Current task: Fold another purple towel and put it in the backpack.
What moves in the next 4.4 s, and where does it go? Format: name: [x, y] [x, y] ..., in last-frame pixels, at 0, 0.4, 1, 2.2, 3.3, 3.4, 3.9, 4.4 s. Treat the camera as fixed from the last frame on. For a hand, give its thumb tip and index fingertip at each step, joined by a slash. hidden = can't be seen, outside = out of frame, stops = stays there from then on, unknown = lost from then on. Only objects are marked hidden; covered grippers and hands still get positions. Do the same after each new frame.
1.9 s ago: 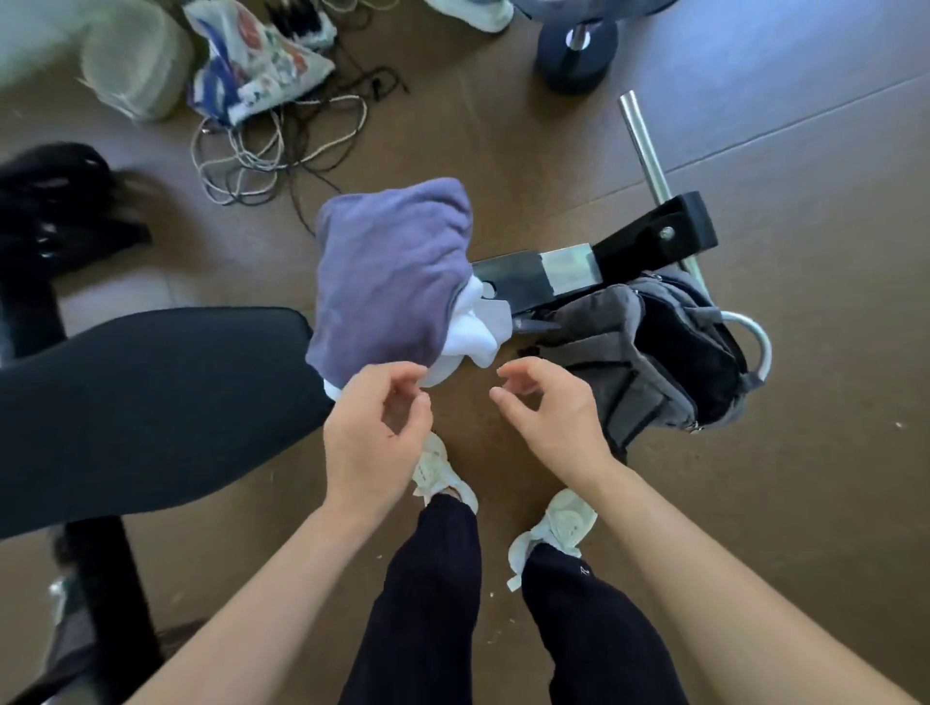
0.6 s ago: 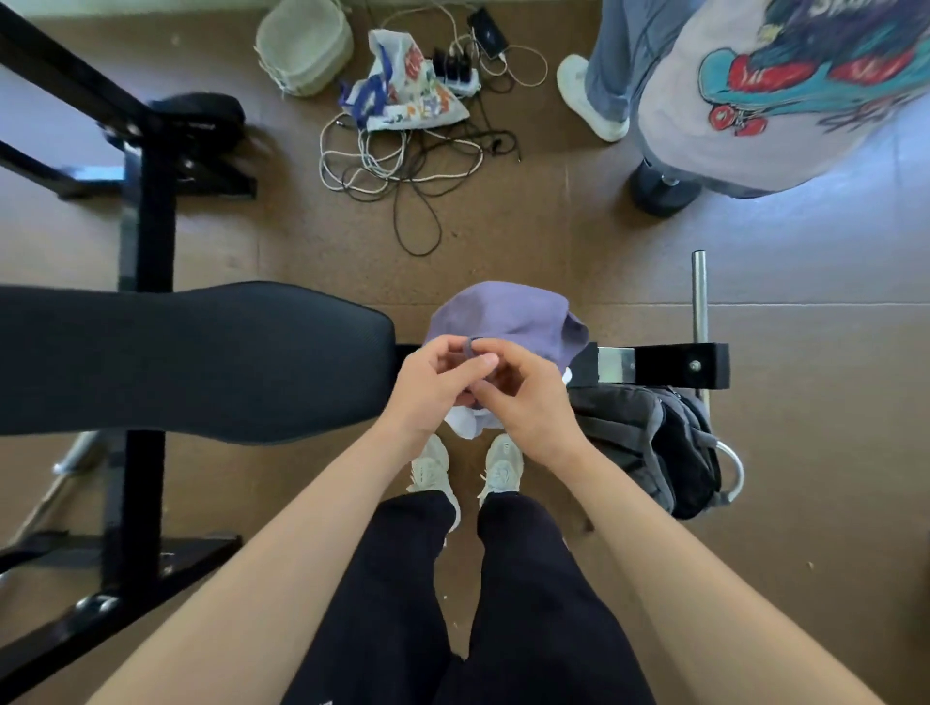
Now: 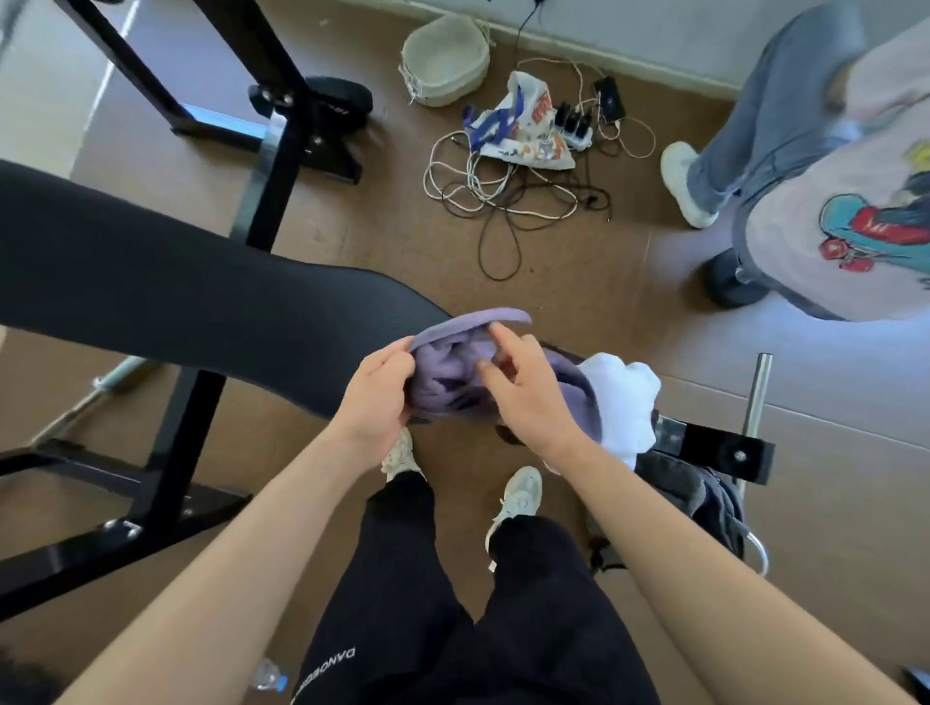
purple towel: [472, 371] [284, 375] [353, 320] [399, 348] [286, 319] [277, 319] [257, 313] [258, 314]
left hand: [413, 368]/[450, 349] [302, 358]/[303, 348] [255, 394]/[274, 389] [357, 360]/[362, 362] [169, 369]/[182, 368] [155, 365]/[162, 364] [102, 361]/[123, 361] [194, 391]/[220, 396]
right hand: [485, 363]/[489, 319] [320, 351]/[300, 336] [438, 274]/[420, 260] [491, 312]/[486, 314] [247, 218]/[243, 223] [234, 214]/[231, 219] [190, 217]/[185, 206] [368, 334]/[367, 326]

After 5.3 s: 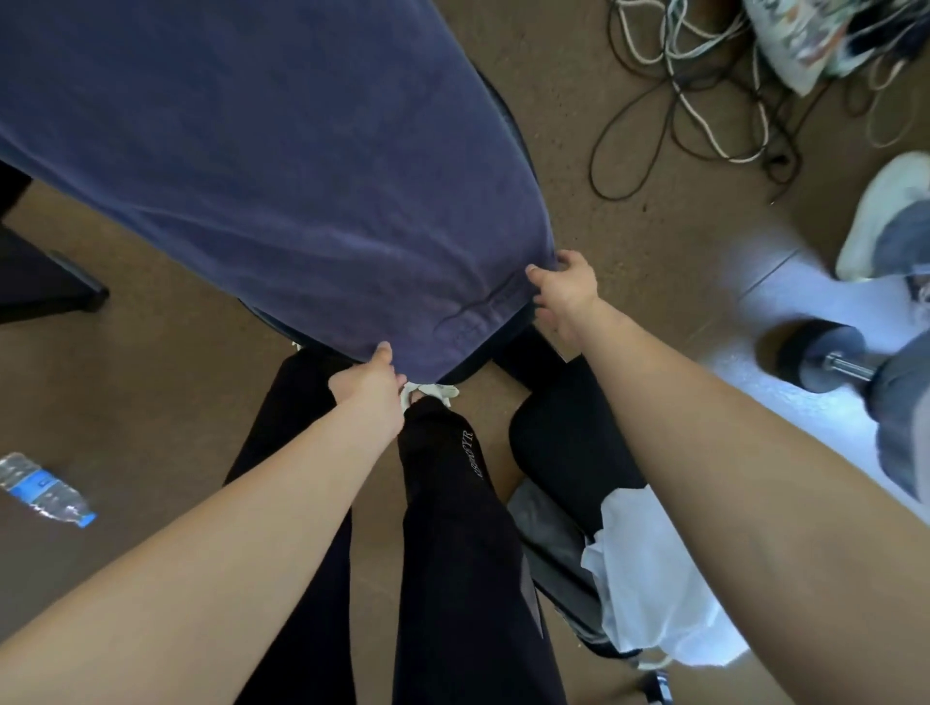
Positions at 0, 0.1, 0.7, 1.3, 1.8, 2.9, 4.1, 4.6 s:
purple towel: [298, 160] [295, 157] [291, 144] [200, 85] [99, 16] outside [180, 13] outside
left hand: [397, 346]/[396, 361] [391, 342]/[389, 362] [415, 342]/[409, 358] [399, 398]/[401, 400] [88, 268]/[117, 279] outside [212, 282]/[215, 293] outside
right hand: [529, 266]/[554, 256] [534, 265]/[553, 262] [550, 261]/[569, 263] [550, 217]/[545, 196] [395, 65]/outside outside [456, 90]/[465, 91] outside

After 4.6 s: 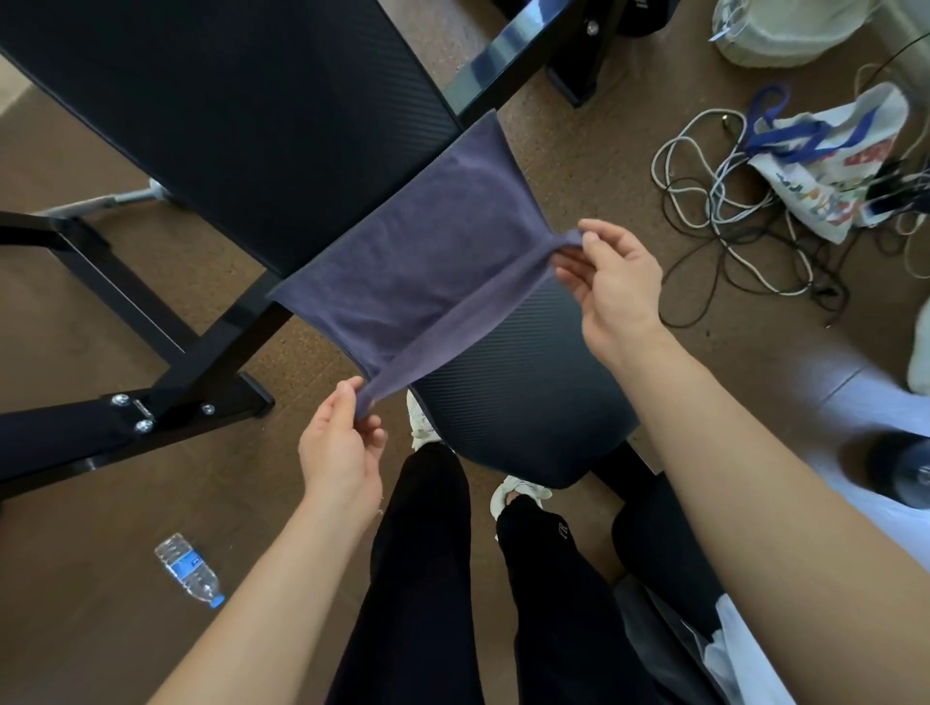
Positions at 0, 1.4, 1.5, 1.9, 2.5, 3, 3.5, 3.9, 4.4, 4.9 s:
purple towel: [429, 262] [439, 284] [465, 303] [482, 289] [525, 317] [544, 332] [525, 340] [547, 339] [539, 358] [549, 367]
left hand: [346, 391]/[360, 382] [336, 304]/[339, 307] [360, 287]/[360, 287] [427, 218]/[415, 214] [563, 350]/[555, 340] [536, 365]/[544, 342] [503, 358]/[481, 344] [500, 351]/[522, 335] [519, 374]/[515, 341] [572, 401]/[538, 366]
right hand: [587, 241]/[579, 230] [554, 284]/[555, 281] [558, 332]/[567, 328] [543, 362]/[561, 331] [599, 326]/[561, 330] [587, 351]/[602, 335] [552, 349]/[558, 322] [596, 314]/[560, 327] [559, 357]/[571, 337] [563, 358]/[542, 368]

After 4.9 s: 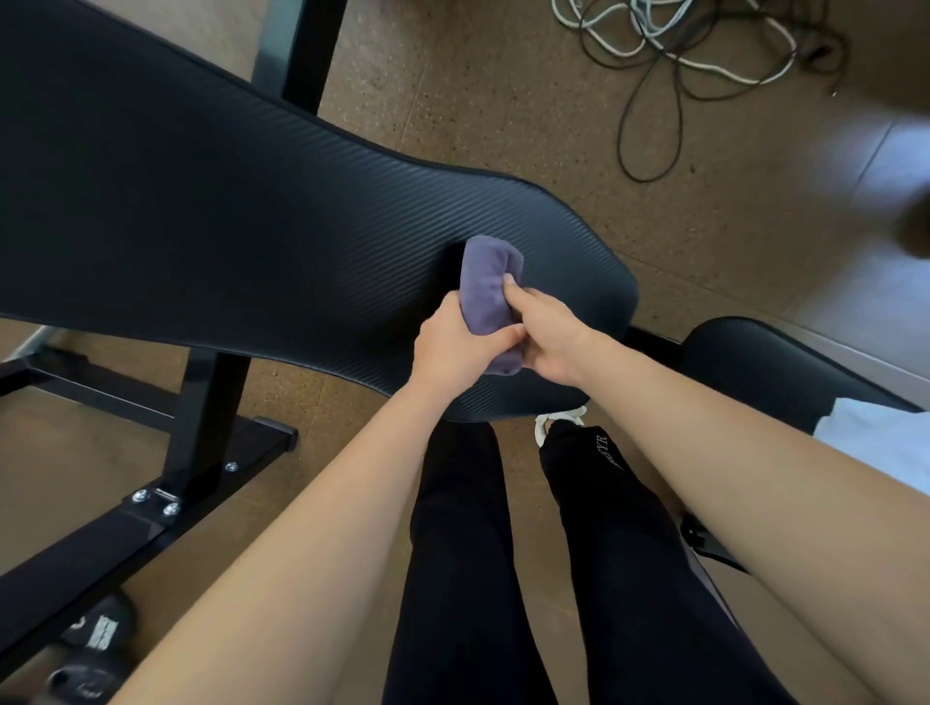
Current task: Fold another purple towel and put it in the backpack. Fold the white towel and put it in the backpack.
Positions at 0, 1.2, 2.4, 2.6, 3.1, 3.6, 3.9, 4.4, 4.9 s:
purple towel: [491, 298] [698, 517] [890, 704] [919, 680] [921, 594] [927, 589] [860, 564] hidden hidden
gray backpack: [705, 541] [705, 541] [705, 541] [705, 541] [847, 556] [844, 555] [839, 554] [810, 534] [776, 518]
left hand: [524, 325]/[479, 303] [685, 499]/[682, 453] [887, 665]/[911, 628] [874, 599]/[916, 586] [878, 572]/[845, 541] [832, 562]/[914, 543] [834, 565]/[906, 534] [842, 565]/[910, 538] [893, 595]/[898, 587]
right hand: [500, 282]/[489, 301] [693, 550]/[709, 531] outside/[879, 692] [909, 683]/[914, 681] [918, 607]/[914, 609] [918, 601]/[920, 592] [851, 583]/[859, 588] [842, 584]/[864, 568] [901, 641]/[904, 637]

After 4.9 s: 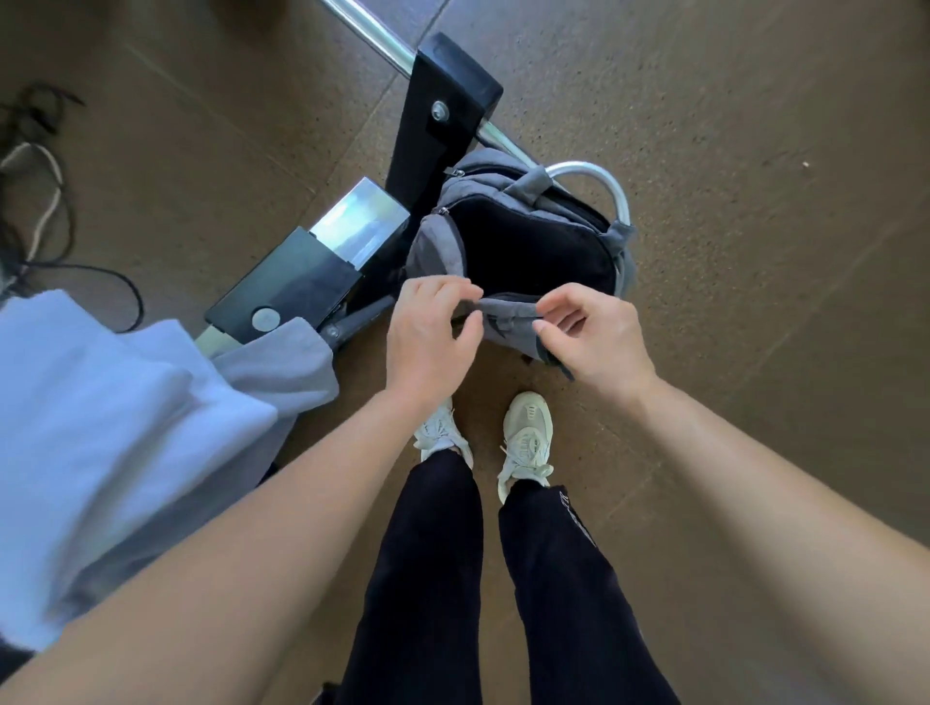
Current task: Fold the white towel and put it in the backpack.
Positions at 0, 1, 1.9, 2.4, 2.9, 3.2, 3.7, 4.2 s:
white towel: [109, 436] [73, 429] [14, 504] outside outside outside outside outside
left hand: [474, 312]/[475, 292] [71, 551]/outside outside outside outside outside outside outside
right hand: [540, 322]/[539, 314] [111, 475]/[116, 367] outside outside outside outside outside outside

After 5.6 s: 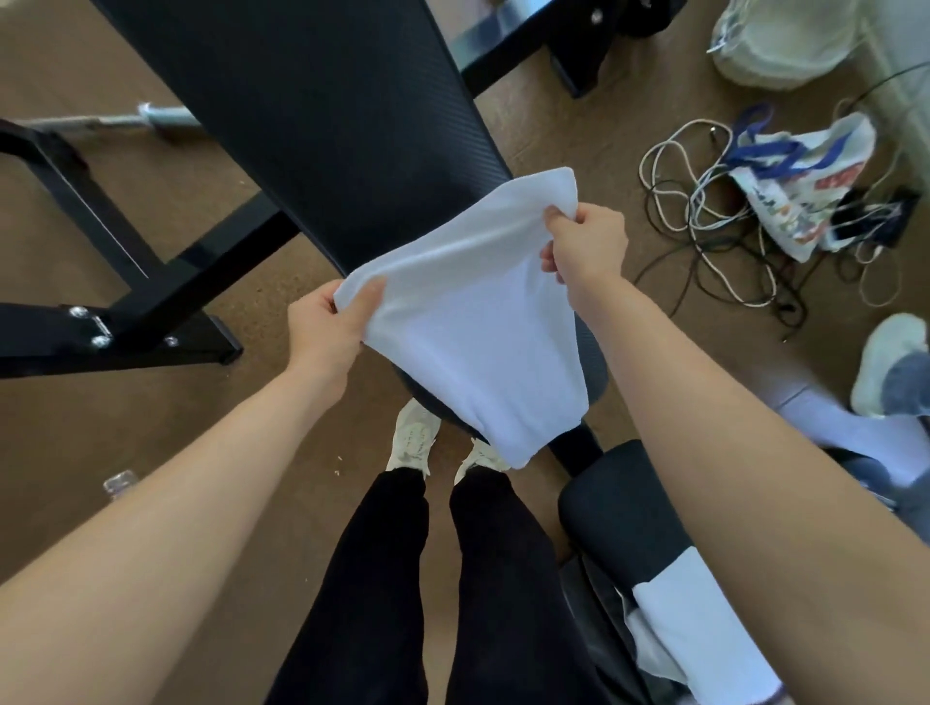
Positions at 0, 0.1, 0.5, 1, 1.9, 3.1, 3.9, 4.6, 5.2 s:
white towel: [487, 313] [479, 303] [450, 279] [435, 260] [430, 271] [442, 295] [448, 282] [441, 255] [433, 234]
left hand: [376, 276]/[380, 282] [352, 261]/[367, 268] [280, 204]/[306, 228] [243, 173]/[261, 201] [461, 407]/[447, 411] [437, 433]/[442, 439] [451, 428]/[454, 431] [370, 326]/[381, 335] [291, 206]/[314, 224]
right hand: [555, 211]/[551, 234] [552, 191]/[535, 198] [501, 123]/[492, 150] [476, 131]/[512, 87] [570, 369]/[591, 353] [574, 412]/[577, 409] [610, 382]/[606, 373] [581, 234]/[571, 235] [528, 106]/[519, 113]

